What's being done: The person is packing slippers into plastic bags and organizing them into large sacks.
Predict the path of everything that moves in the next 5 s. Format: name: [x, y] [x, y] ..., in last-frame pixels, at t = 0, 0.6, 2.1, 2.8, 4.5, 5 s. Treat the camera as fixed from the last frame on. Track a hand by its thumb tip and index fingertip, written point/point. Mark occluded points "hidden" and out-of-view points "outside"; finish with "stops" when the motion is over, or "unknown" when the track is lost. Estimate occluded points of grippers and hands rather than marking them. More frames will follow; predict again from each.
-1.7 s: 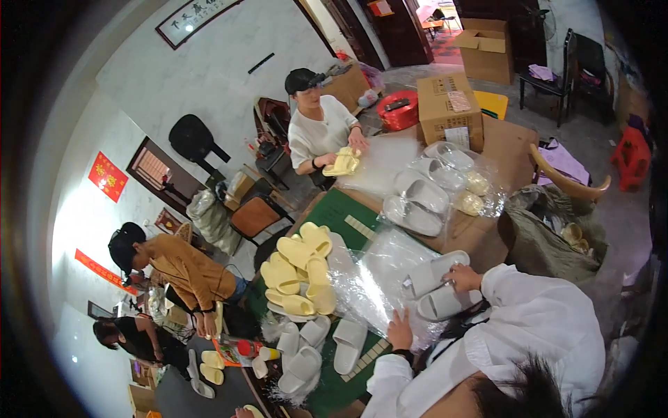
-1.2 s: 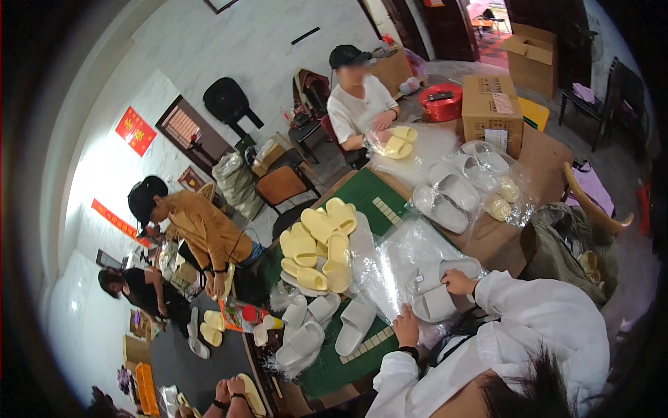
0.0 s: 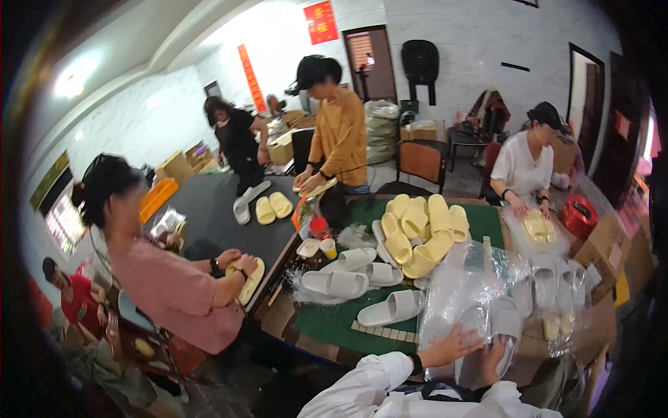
pair of grey slippers with clear plastic bag: [487, 340] [478, 326] [572, 413] [544, 409] stops
green woven sack: [550, 409] [550, 409] [550, 409] [550, 409] [550, 409] outside
green woven sack with orange tag: hidden outside outside outside [577, 260] [591, 292]
left hand: [461, 351]/[482, 343] [455, 352]/[462, 327] [539, 406]/[556, 400] unknown
right hand: [488, 346]/[494, 335] [487, 327]/[491, 319] [567, 413]/[578, 408] unknown

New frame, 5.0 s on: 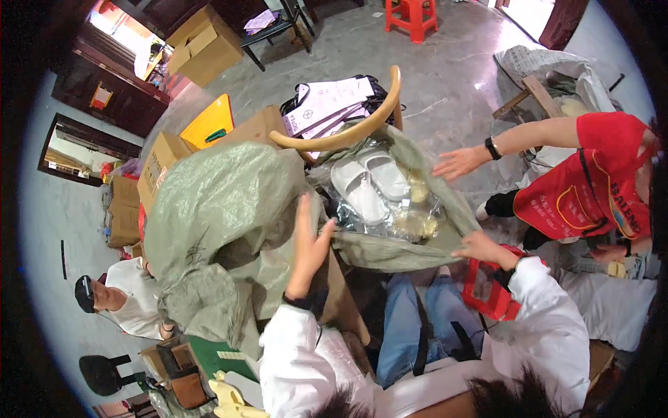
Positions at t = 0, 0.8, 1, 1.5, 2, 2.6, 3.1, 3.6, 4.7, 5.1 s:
green woven sack: [391, 209] [464, 187] [492, 173] [525, 169] [536, 176] [557, 224] [568, 273] [568, 311] [562, 369] [549, 392]
green woven sack with orange tag: [230, 235] [218, 208] stops
red plastic stool: [493, 284] [493, 284] [493, 284] [493, 284] [487, 293] [464, 281] [466, 257] stops
left hand: [324, 225]/[298, 201] [417, 140]/[418, 126] [473, 118]/[470, 99] [504, 118]/[506, 110] [517, 129]/[518, 118] [549, 214]/[559, 218] [585, 258]/[595, 264] [486, 107]/[490, 111] [595, 206]/[591, 204] [597, 240]/[591, 237]
right hand: [454, 251]/[467, 248] [543, 197]/[540, 208] [560, 187]/[554, 197] [514, 245]/[532, 242] [472, 249]/[480, 253] [540, 241]/[531, 221] [591, 285]/[592, 281] [592, 324]/[593, 319] [569, 386]/[572, 383] [564, 401]/[562, 398]

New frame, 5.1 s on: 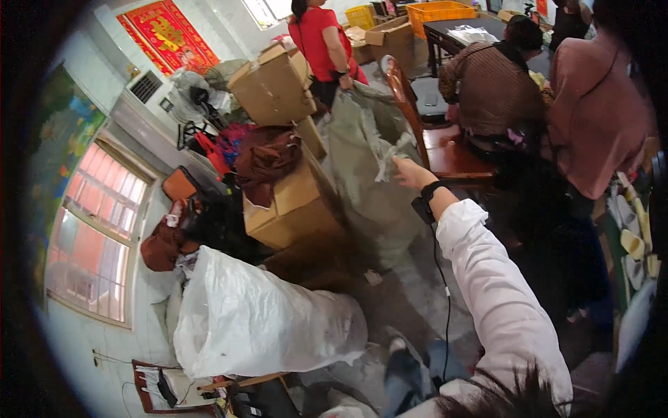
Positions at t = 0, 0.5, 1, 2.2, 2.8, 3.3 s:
green woven sack: [374, 167] [368, 136] [368, 136] hidden hidden hidden
left hand: [326, 406]/[326, 400] [366, 250]/[363, 240] [420, 275]/[421, 275] outside outside [577, 399]/[583, 390]
right hand: [391, 161]/[389, 166] [459, 273]/[454, 279] [452, 309]/[453, 307] outside unknown

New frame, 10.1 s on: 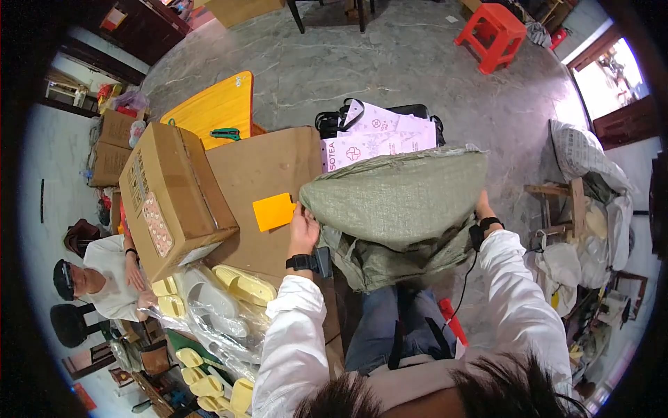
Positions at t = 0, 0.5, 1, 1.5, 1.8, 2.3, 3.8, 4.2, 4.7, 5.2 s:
green woven sack with orange tag: [397, 214] [398, 215] [400, 212] [396, 230] [394, 237] [396, 246] [379, 232] [373, 225] [386, 254] [387, 260]
bunch of bagged grey slippers: [214, 316] [214, 316] [214, 316] [214, 316] [214, 316] [214, 316] [223, 331] [220, 341] [252, 277] [258, 297]
left hand: [297, 203]/[306, 197] [369, 249]/[355, 234] [406, 270]/[402, 258] [401, 300]/[399, 293] [406, 308]/[392, 300] [405, 332]/[390, 329] [414, 308]/[412, 304] [411, 318]/[409, 314] [412, 329]/[406, 322] [404, 329]/[400, 325]
right hand: [469, 181]/[472, 182] [461, 222]/[473, 209] [461, 256]/[463, 236] [392, 226]/[391, 205] [393, 231]/[393, 212] [393, 286]/[378, 277] [236, 343]/[228, 325] [199, 335]/[190, 329] [265, 251]/[254, 233] [265, 278]/[269, 263]

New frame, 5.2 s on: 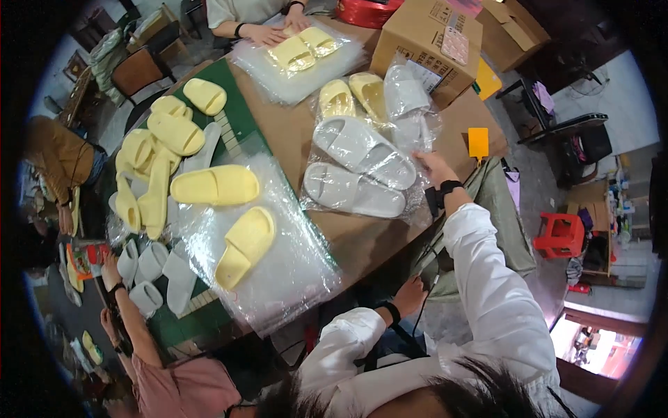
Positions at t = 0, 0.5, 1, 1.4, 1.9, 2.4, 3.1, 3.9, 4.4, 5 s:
green woven sack with orange tag: [485, 235] [461, 264] [489, 246] [480, 242] [481, 227] [437, 244] [459, 286] [487, 248] [474, 256] [487, 259]
bunch of bagged grey slippers: [371, 152] [453, 161] [469, 262] [450, 272] hidden hidden hidden hidden hidden hidden
bunch of bagged yellow slippers: [353, 99] [353, 99] [353, 99] [353, 99] [363, 127] [352, 120] [494, 225] [429, 260] hidden hidden
left hand: [427, 295]/[420, 291] [416, 284]/[417, 278] [424, 289]/[421, 279] [426, 301]/[431, 293] [422, 294]/[424, 285] [404, 276]/[406, 271] [398, 287]/[395, 275] [417, 294]/[410, 291] [393, 273]/[387, 251] [291, 301]/[279, 283]
right hand: [414, 152]/[418, 150] [492, 188]/[489, 181] [506, 277]/[503, 275] [465, 242]/[468, 231] [360, 192]/[364, 156] [374, 170]/[369, 153] [542, 234]/[538, 219] [433, 299]/[436, 294] [439, 284]/[444, 282] [258, 248]/[243, 237]

